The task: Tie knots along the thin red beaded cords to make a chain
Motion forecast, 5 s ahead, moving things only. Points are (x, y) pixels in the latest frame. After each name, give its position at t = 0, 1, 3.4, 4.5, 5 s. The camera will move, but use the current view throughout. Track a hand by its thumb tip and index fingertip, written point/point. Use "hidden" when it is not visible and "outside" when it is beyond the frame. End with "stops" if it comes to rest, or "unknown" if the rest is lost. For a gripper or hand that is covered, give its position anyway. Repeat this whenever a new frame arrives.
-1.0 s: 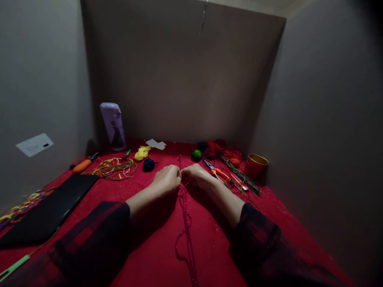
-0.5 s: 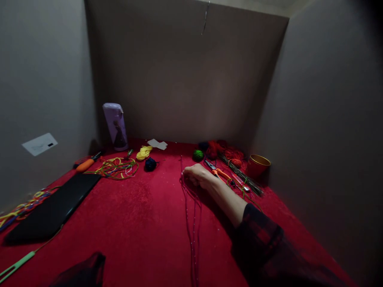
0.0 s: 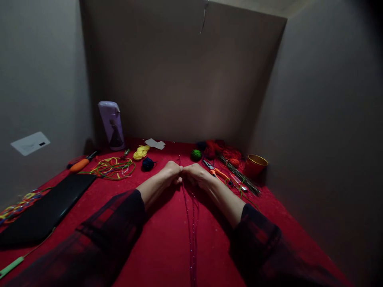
thin red beaded cords: (190, 215) (187, 211) (181, 215) (178, 212) (177, 214)
right hand: (182, 171)/(186, 175) (171, 264)/(182, 277) (179, 174)/(185, 174) (181, 180)/(190, 191) (178, 168)/(182, 175)

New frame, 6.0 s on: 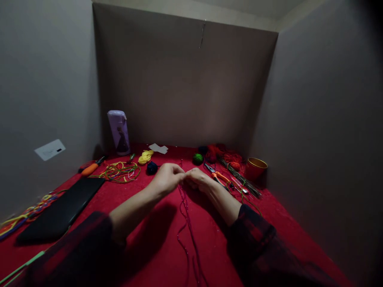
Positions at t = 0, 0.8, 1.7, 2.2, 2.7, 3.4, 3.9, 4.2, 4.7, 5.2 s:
thin red beaded cords: (186, 217) (183, 217) (182, 213) (182, 208) (182, 221) stops
left hand: (187, 188)/(189, 195) (182, 176)/(182, 179) (181, 176)/(180, 180) (188, 244)/(190, 250) (181, 175)/(184, 177) (183, 177)/(180, 179) unknown
right hand: (182, 178)/(189, 178) (185, 185)/(188, 192) (180, 173)/(183, 181) (182, 175)/(184, 180) (182, 179)/(187, 181) (185, 178)/(188, 183) (179, 210)/(181, 219) (181, 168)/(180, 179) (182, 176)/(186, 180) (184, 179)/(190, 180)

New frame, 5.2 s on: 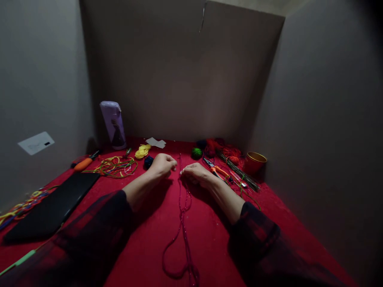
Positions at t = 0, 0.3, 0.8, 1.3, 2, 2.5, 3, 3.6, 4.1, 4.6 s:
thin red beaded cords: (183, 215) (183, 215) (182, 218) (186, 217) (183, 214) (191, 215) (193, 216) (188, 216) (191, 221) (184, 210)
left hand: (181, 168)/(181, 173) (185, 170)/(183, 174) (182, 169)/(182, 174) (184, 170)/(181, 173) (178, 173)/(178, 174) outside (183, 169)/(186, 172) (184, 172)/(181, 175) (186, 167)/(184, 173) (184, 169)/(182, 172)
right hand: (182, 173)/(189, 174) (183, 172)/(189, 174) (184, 181)/(188, 186) (186, 171)/(189, 184) (181, 170)/(185, 176) (183, 172)/(187, 175) (184, 173)/(188, 175) (188, 175)/(192, 177) (180, 196)/(183, 200) (171, 243)/(181, 255)

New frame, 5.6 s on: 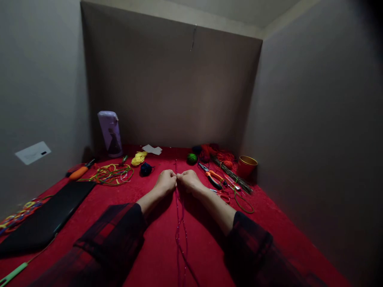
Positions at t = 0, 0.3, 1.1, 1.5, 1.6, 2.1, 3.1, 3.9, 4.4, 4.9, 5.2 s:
thin red beaded cords: (180, 220) (180, 220) (183, 230) (187, 221) (187, 221) (181, 222) (177, 219) (179, 218) (183, 194) (188, 221) (188, 221)
left hand: (176, 178)/(177, 181) (175, 177)/(177, 181) (201, 228)/(201, 232) (194, 179)/(193, 185) (183, 175)/(184, 177) (180, 176)/(178, 179) (177, 175)/(174, 179) (173, 179)/(174, 180) (204, 229)/(203, 233) (196, 180)/(199, 182) (180, 175)/(182, 181)
right hand: (177, 174)/(180, 180) (177, 176)/(180, 180) (179, 179)/(185, 179) (182, 177)/(185, 181) (181, 178)/(185, 180) (179, 181)/(183, 181) (178, 167)/(182, 178) (176, 176)/(180, 181) (178, 179)/(183, 181) stops

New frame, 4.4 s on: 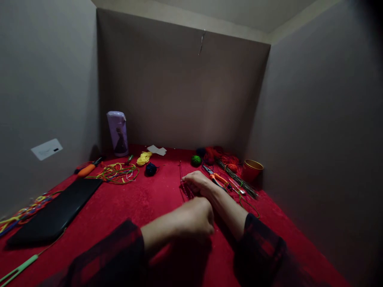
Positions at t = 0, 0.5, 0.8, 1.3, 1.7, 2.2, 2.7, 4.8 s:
thin red beaded cords: (188, 195) (192, 223) (192, 223) (187, 222) (189, 229) (188, 224) (190, 225) (194, 223)
left hand: (210, 232)/(209, 235) (202, 181)/(205, 184) (184, 176)/(186, 183) (183, 179)/(182, 182) (183, 178)/(181, 179) (184, 178)/(182, 181) (182, 181)/(182, 186) (187, 175)/(184, 181)
right hand: (182, 180)/(188, 182) (185, 180)/(189, 182) (184, 179)/(189, 182) (187, 179)/(192, 182) (178, 193)/(186, 198) (180, 175)/(181, 184) (182, 177)/(187, 183) (185, 181)/(189, 182)

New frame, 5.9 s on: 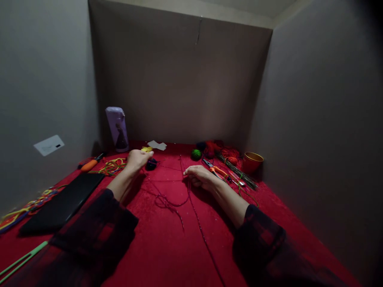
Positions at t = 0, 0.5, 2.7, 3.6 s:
left hand: (153, 154)/(150, 160) (147, 148)/(149, 148) (187, 171)/(183, 174) (182, 178)/(183, 180)
right hand: (187, 174)/(189, 174) (186, 174)/(188, 174) (187, 163)/(188, 172) (184, 172)/(190, 176)

